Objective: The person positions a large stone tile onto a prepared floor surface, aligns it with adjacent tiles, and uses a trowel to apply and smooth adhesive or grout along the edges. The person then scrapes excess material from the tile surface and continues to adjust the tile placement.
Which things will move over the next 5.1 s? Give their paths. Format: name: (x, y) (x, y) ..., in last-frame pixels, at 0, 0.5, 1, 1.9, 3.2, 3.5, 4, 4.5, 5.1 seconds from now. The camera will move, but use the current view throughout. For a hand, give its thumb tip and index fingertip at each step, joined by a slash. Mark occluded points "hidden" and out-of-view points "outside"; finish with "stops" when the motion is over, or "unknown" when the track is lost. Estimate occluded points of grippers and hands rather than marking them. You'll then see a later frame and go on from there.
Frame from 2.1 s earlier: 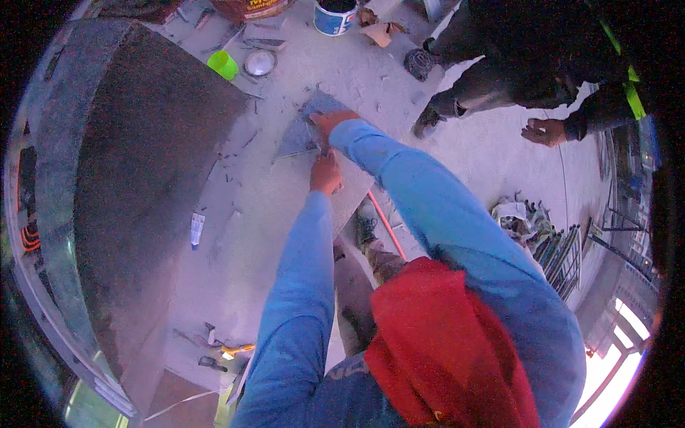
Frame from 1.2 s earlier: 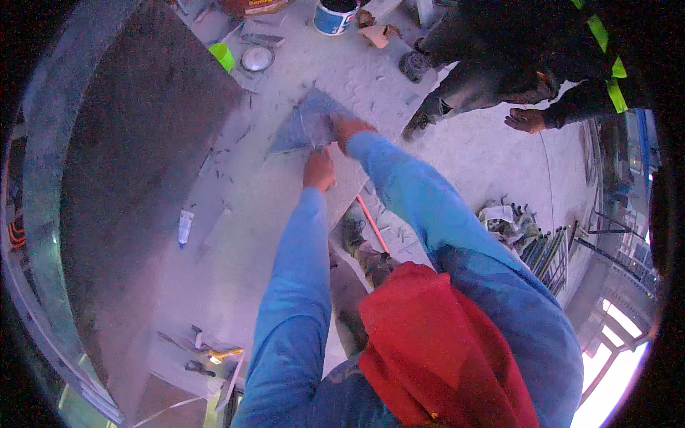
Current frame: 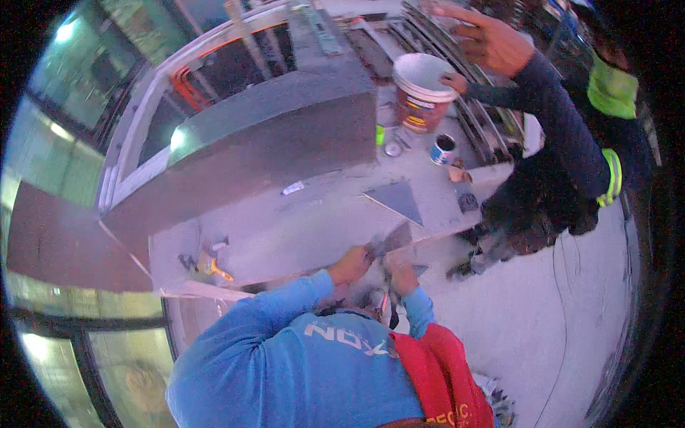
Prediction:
dark-bladed putty knife: (391, 242) (351, 238) (285, 256) (281, 253) (245, 258) (194, 307) (220, 308) (171, 280) (183, 296)
putty knife coated with gray adhesive: (386, 272) (356, 268) (300, 243) hidden hidden (192, 294) (219, 297) hidden hidden
large brown rectangular board: (70, 244) (70, 244) (70, 244) (70, 244) (89, 252) (86, 240) (87, 300) (112, 351) (139, 348)
left hand: (379, 256)/(380, 246) (341, 257)/(342, 248) (281, 276)/(284, 267) (272, 302)/(279, 290) (58, 296)/(56, 295) (41, 268)/(41, 263) (62, 349)/(56, 342) (126, 361)/(123, 354) (125, 372)/(124, 368)
right hand: (391, 255)/(386, 256) (358, 261)/(362, 264) (299, 250)/(306, 255) (276, 271)/(285, 256) (237, 262)/(242, 256) (187, 304)/(194, 296) (212, 309)/(219, 306) (168, 295)/(174, 283) (178, 307)/(185, 295)

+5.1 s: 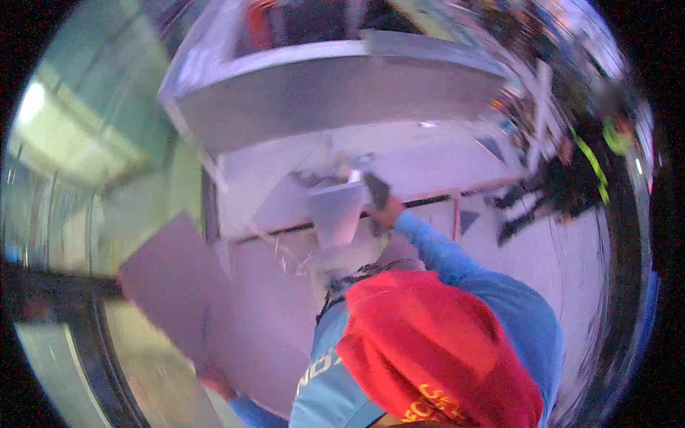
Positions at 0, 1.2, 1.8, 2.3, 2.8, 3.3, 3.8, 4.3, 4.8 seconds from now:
dark-bladed putty knife: (377, 194) (384, 185) (354, 215) (422, 213) (459, 189) (450, 161) (401, 228) (395, 218) (383, 228)
putty knife coated with gray adhesive: hidden hidden hidden (422, 205) (463, 189) (516, 153) (500, 85) (496, 74) (449, 63)
large brown rectangular board: (209, 316) (202, 403) (249, 377) (254, 378) (259, 379) stops
left hand: (199, 365)/(191, 357) outside (190, 343)/(182, 341) (404, 231)/(401, 216) (460, 202)/(450, 195) (460, 177)/(457, 184) (417, 237)/(409, 246) (409, 224)/(404, 234) (399, 232)/(395, 244)
right hand: (366, 210)/(372, 195) (379, 202)/(374, 185) (350, 235)/(353, 219) (405, 220)/(407, 218) (463, 193)/(462, 189) (516, 158)/(512, 157) (508, 92)/(503, 87) (502, 72)/(498, 71) (457, 61)/(449, 62)

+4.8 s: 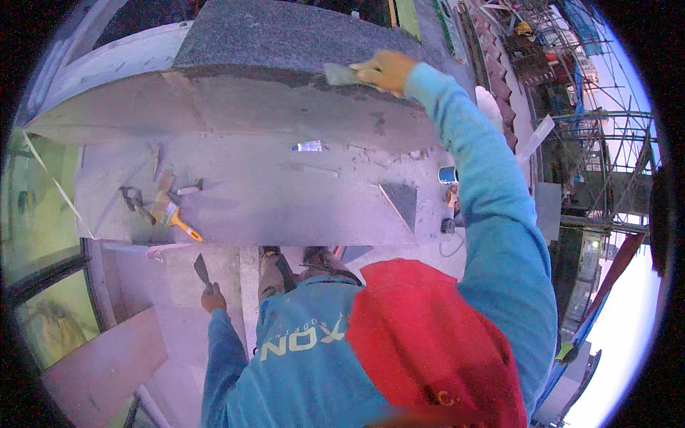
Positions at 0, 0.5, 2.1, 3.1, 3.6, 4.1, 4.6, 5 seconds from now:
dark-bladed putty knife: (202, 272) (234, 294) (192, 276) (233, 304) (212, 270) (236, 276) (228, 242) (214, 304)
putty knife coated with gray adhesive: (344, 75) (403, 85) (136, 77) hidden hidden hidden (439, 115) (430, 125)
left hand: (217, 282)/(213, 291) (249, 303)/(246, 312) (208, 284)/(206, 291) (246, 304)/(245, 313) (227, 278)/(223, 288) (250, 283)/(243, 294) (241, 256)/(234, 263) (229, 312)/(220, 322)
right hand: (359, 76)/(351, 70) (417, 90)/(408, 81) (164, 71)/(162, 57) (282, 54)/(278, 54) (281, 69)/(280, 64) (456, 116)/(455, 115) (444, 128)/(440, 110) (431, 148)/(435, 134)

